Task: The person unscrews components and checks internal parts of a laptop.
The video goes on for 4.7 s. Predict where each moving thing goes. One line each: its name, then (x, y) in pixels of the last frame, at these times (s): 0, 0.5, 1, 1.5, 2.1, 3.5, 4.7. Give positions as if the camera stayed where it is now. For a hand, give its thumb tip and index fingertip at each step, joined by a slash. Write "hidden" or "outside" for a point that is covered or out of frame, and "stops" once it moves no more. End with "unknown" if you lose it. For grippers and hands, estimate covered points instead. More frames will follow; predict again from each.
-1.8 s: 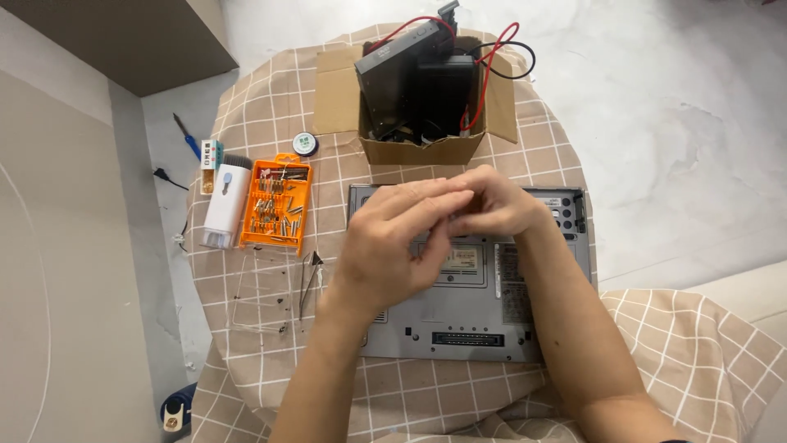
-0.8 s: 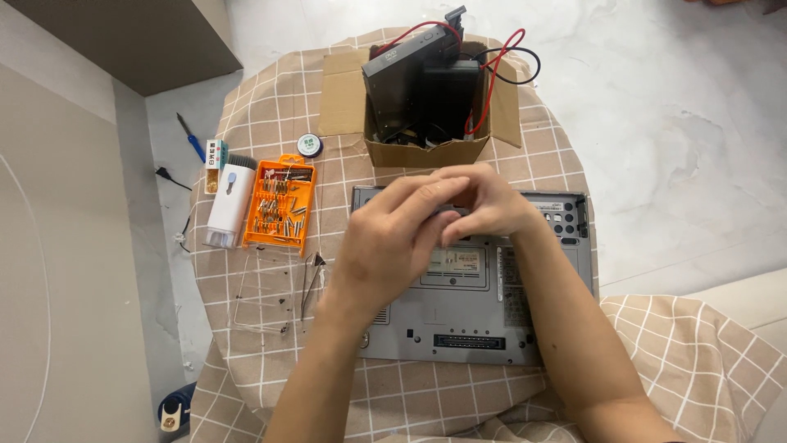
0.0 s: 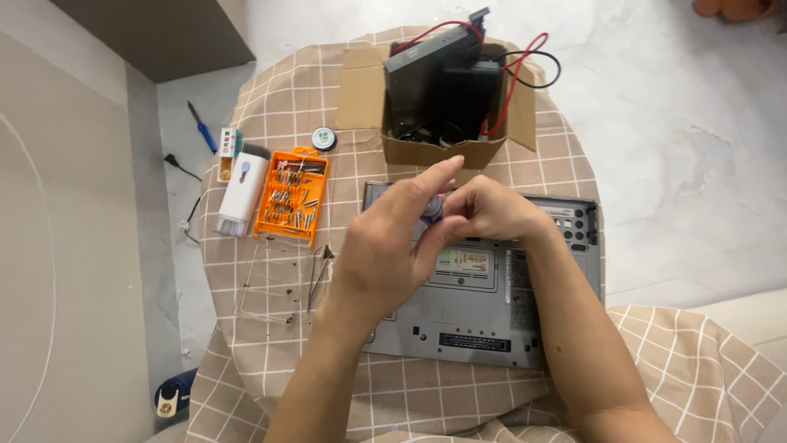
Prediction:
blue-handled screwdriver: (432, 209) (191, 202) (201, 209) (239, 175) (281, 138) (217, 226) (285, 221)
left hand: (457, 219)/(450, 162) (209, 186)/(149, 171) (199, 194)/(162, 192) (297, 183)/(278, 150) (299, 141)/(280, 94) (207, 209)/(178, 212) (247, 229)/(249, 226)
right hand: (445, 240)/(444, 231) (370, 242)/(363, 229) (322, 219)/(319, 208) (323, 219)/(316, 203) (321, 226)/(317, 208) (320, 222)/(308, 196) (321, 222)/(311, 200)

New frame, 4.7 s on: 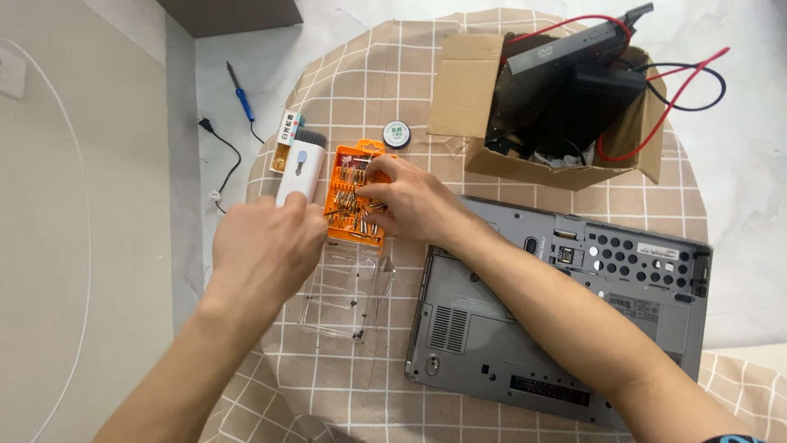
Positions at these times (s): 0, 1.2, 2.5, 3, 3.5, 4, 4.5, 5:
blue-handled screwdriver: (332, 214) hidden (331, 223) (330, 220) (333, 224) (283, 232) hidden hidden
left hand: (291, 220)/(292, 216) (316, 240)/(311, 243) (317, 250)/(319, 235) (315, 252)/(325, 224) (314, 251)/(324, 226) (296, 239)/(313, 216) (319, 209)/(316, 218) (342, 185)/(325, 190)

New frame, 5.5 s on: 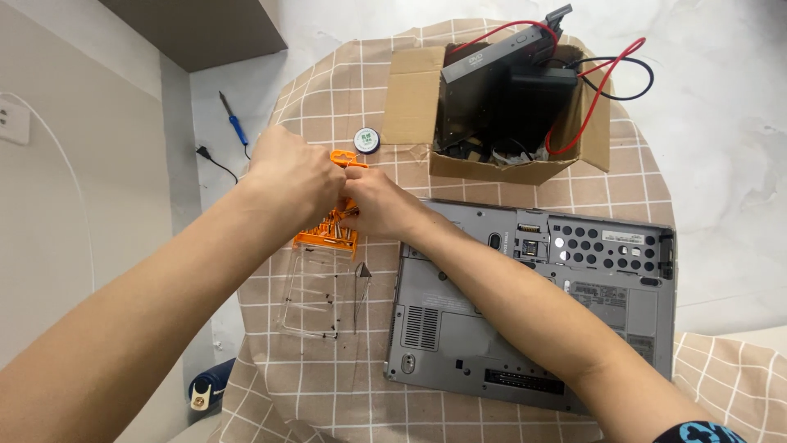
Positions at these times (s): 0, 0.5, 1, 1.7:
left hand: (321, 194)/(308, 199) (290, 182)/(296, 188) (313, 197)/(303, 200) (300, 197)/(299, 203)

